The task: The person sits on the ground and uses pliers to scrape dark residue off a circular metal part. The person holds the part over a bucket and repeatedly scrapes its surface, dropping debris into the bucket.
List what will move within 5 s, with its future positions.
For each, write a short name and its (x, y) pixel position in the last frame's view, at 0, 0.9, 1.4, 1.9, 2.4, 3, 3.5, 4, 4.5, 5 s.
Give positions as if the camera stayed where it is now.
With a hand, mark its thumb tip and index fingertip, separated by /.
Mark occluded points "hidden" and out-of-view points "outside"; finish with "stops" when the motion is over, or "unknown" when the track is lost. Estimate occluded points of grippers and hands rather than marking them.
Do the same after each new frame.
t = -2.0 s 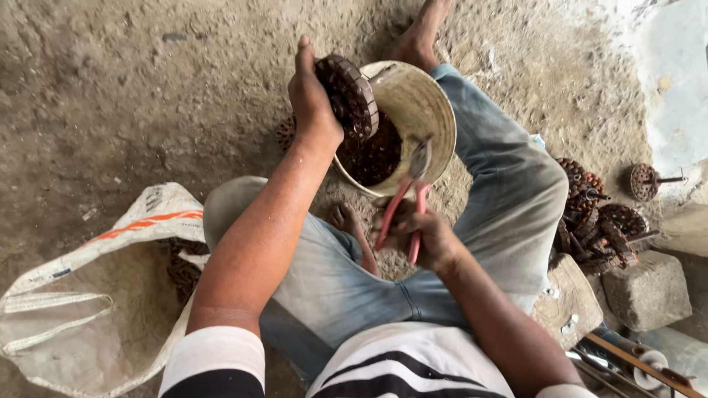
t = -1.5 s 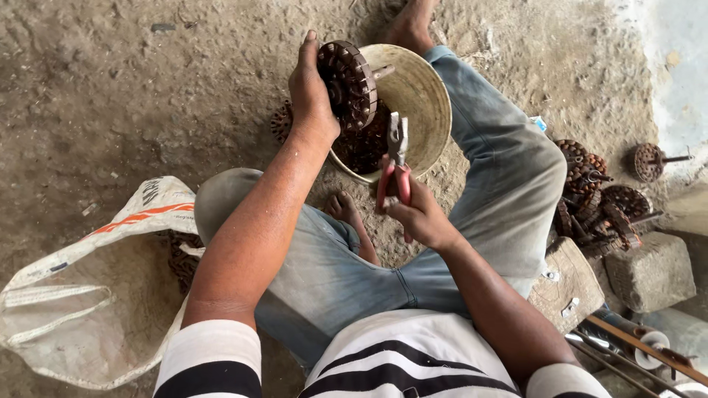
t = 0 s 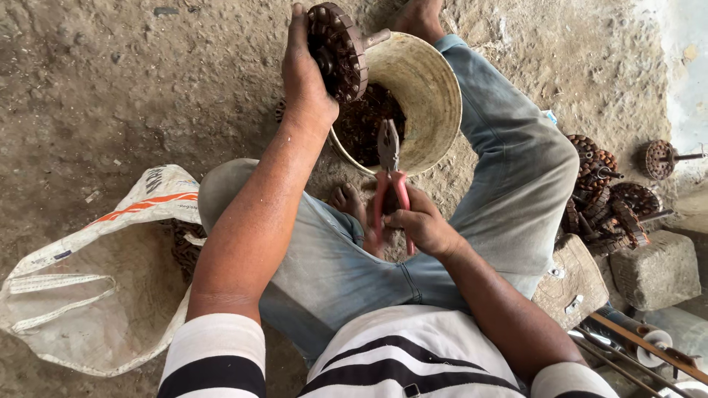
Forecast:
rusty round metal stator with shaft: (337, 52) (345, 57) (357, 60) (366, 79) (382, 87) (386, 80) (335, 59) (340, 60) (362, 73) (365, 77)
red-handled pliers: (391, 175) (408, 166) (423, 139) (426, 119) (429, 125) (387, 170) (383, 149) (452, 148) (436, 153) (419, 146)
left hand: (298, 19)/(328, 13) (309, 13)/(344, 33) (331, 14)/(387, 40) (350, 38)/(383, 47) (375, 41)/(396, 59) (364, 24)/(365, 60) (283, 33)/(323, 25) (304, 21)/(360, 30) (338, 31)/(366, 46) (353, 29)/(371, 60)
right hand: (394, 223)/(372, 189) (400, 208)/(408, 175) (427, 173)/(428, 150) (440, 148)/(440, 117) (438, 147)/(450, 120) (376, 221)/(377, 210) (389, 218)/(371, 206) (447, 199)/(446, 191) (460, 195)/(448, 180) (441, 190)/(421, 156)

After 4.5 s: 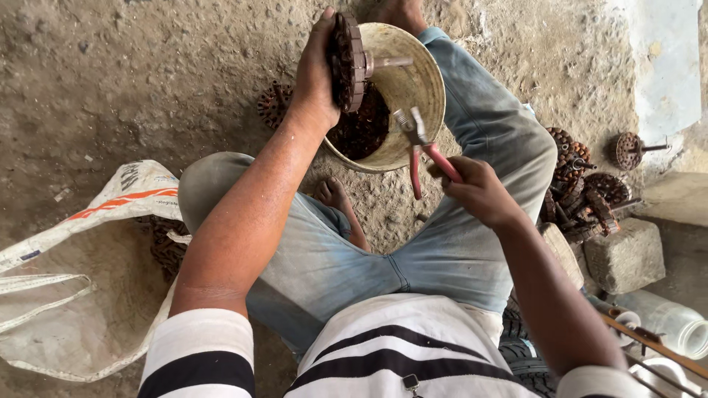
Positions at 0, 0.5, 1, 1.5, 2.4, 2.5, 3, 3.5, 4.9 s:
rusty round metal stator with shaft: (348, 63) (353, 67) (364, 72) (333, 56) (347, 65) (355, 75) (373, 78) (368, 71) (361, 69)
red-handled pliers: (424, 146) (407, 139) (420, 116) (376, 152) (430, 128) (422, 119) (426, 120) (414, 140) (427, 119)
left hand: (324, 18)/(353, 34) (340, 16)/(358, 50) (356, 25)/(380, 47) (290, 15)/(334, 36) (325, 16)/(375, 50) (332, 26)/(376, 44) (359, 31)/(388, 47) (350, 19)/(367, 51) (340, 24)/(375, 45)
right hand: (447, 188)/(435, 172) (430, 182)/(410, 148) (438, 136)/(429, 121) (384, 188)/(367, 205) (455, 152)/(438, 129) (440, 144)/(435, 119) (435, 137)/(451, 115) (427, 155)/(430, 141) (440, 154)/(436, 123)

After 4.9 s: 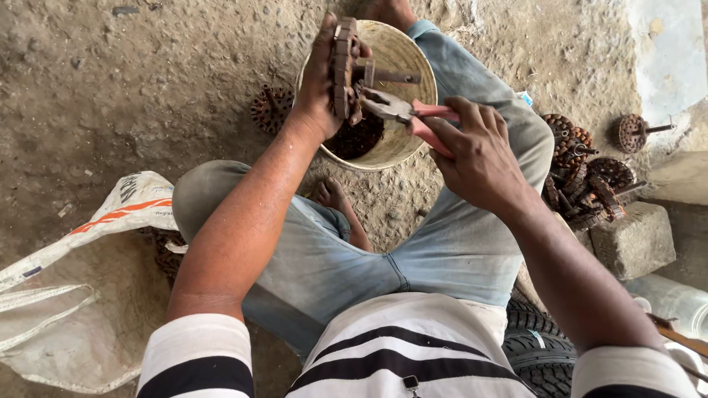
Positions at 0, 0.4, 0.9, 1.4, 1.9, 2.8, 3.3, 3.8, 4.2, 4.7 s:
rusty round metal stator with shaft: (346, 70) (360, 75) (331, 74) (305, 47) (339, 72) (350, 78) (354, 71) (326, 52) (333, 61) (358, 81)
red-handled pliers: (415, 116) (416, 112) (362, 160) (433, 139) (423, 139) (409, 111) (401, 151) (408, 143) (423, 151) (417, 114)
left hand: (321, 26)/(359, 45) (344, 32)/(376, 49) (288, 16)/(328, 37) (261, 14)/outside (313, 26)/(359, 58) (332, 33)/(359, 57) (311, 24)/(349, 38) (287, 16)/(340, 15) (308, 26)/(365, 52) (339, 39)/(378, 43)
right hand: (430, 150)/(425, 120) (427, 130)/(439, 104) (358, 210)/(349, 197) (431, 186)/(441, 160) (436, 171)/(434, 140) (424, 139)/(430, 115) (393, 179)/(391, 171) (398, 191)/(396, 158) (441, 176)/(429, 156) (430, 132)/(425, 108)

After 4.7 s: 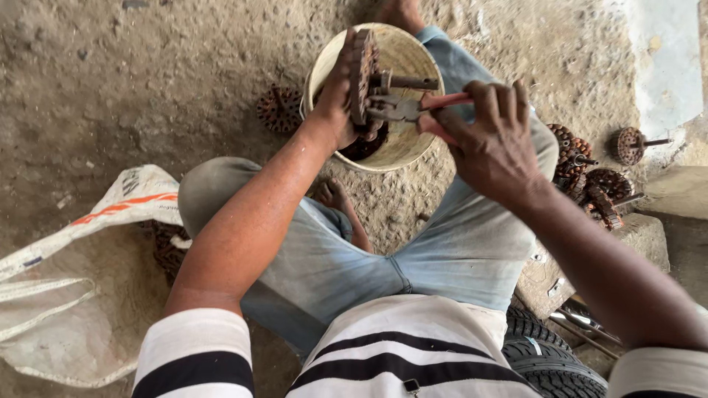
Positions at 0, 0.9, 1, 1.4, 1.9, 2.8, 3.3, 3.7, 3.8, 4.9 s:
rusty round metal stator with shaft: (363, 77) (364, 82) (362, 67) (339, 64) (331, 45) (354, 65) (350, 76) (338, 65) (329, 73) (264, 33)
red-handled pliers: (423, 112) (402, 149) (385, 152) (384, 137) (431, 144) (401, 135) (392, 147) (372, 144) (373, 151) (390, 198)
left hand: (345, 34)/(384, 40) (348, 17)/(359, 44) (338, 13)/(348, 30) (289, 10)/(341, 30) (302, 6)/(364, 21) (333, 21)/(356, 28) (338, 21)/(375, 37) (316, 33)/(323, 11) (292, 19)/(325, 35) outside/(279, 6)
right hand: (435, 129)/(431, 106) (409, 171)/(407, 148) (377, 199)/(374, 179) (375, 204)/(355, 177) (432, 188)/(419, 164) (407, 171)/(398, 146) (394, 180)/(383, 167) (389, 185)/(378, 198) (364, 189)/(369, 193) (420, 218)/(399, 196)

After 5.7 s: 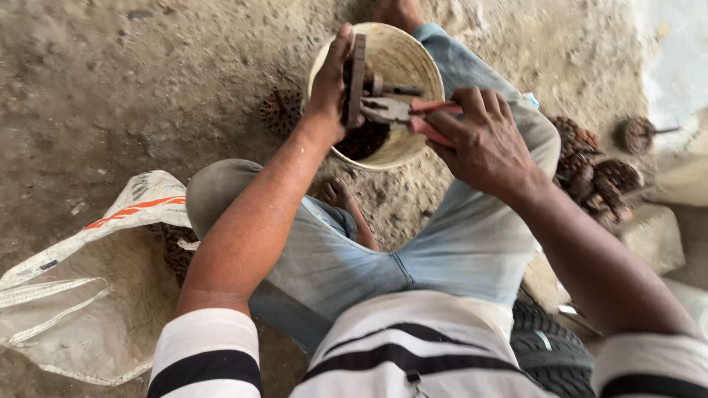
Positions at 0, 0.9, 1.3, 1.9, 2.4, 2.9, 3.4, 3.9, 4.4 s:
rusty round metal stator with shaft: (356, 81) (325, 89) (319, 68) (322, 68) (349, 78) (344, 92) (339, 88) (333, 82) (338, 81)
red-handled pliers: (413, 115) (372, 176) (398, 164) (425, 141) (417, 119) (404, 100) (384, 125) (368, 155) (390, 131)
left hand: (338, 54)/(349, 42) (302, 45)/(334, 62) (288, 33)/(337, 45) (290, 31)/(334, 36) (331, 50)/(357, 45) (359, 116)/(341, 83) (356, 101)/(336, 80) (337, 50)/(340, 44) (334, 50)/(344, 47)
right hand: (422, 144)/(418, 121) (377, 226)/(367, 221) (405, 203)/(412, 166) (436, 165)/(430, 146) (424, 148)/(430, 123) (416, 116)/(438, 100) (388, 166)/(387, 135) (356, 197)/(347, 175) (395, 168)/(391, 132)

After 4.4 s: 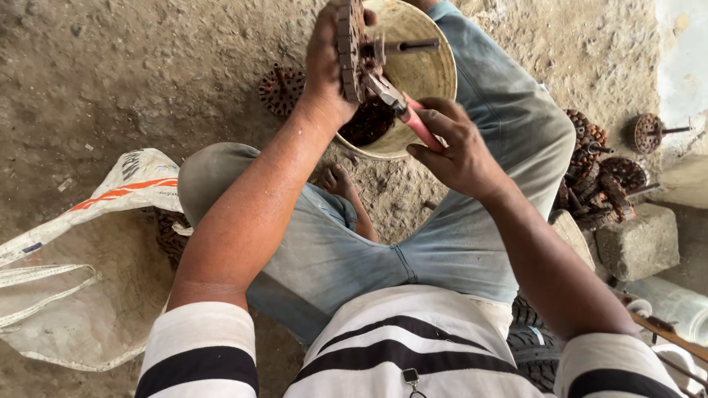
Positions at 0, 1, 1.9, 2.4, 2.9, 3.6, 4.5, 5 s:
rusty round metal stator with shaft: (352, 49) (353, 47) (362, 49) (373, 49) (352, 35) (345, 26) (359, 39) (342, 43)
red-handled pliers: (405, 109) (379, 144) (443, 97) (429, 92) (376, 133) (428, 89) (386, 141) (393, 137)
left hand: (349, 12)/(360, 9) outside outside/(383, 9) outside/(374, 30) outside outside outside outside
right hand: (408, 150)/(406, 111) (386, 201)/(377, 198) (447, 126)/(451, 101) (446, 123)/(443, 111) (382, 164)/(364, 173) (431, 124)/(444, 101) (392, 169)/(372, 168) (384, 166)/(376, 147)

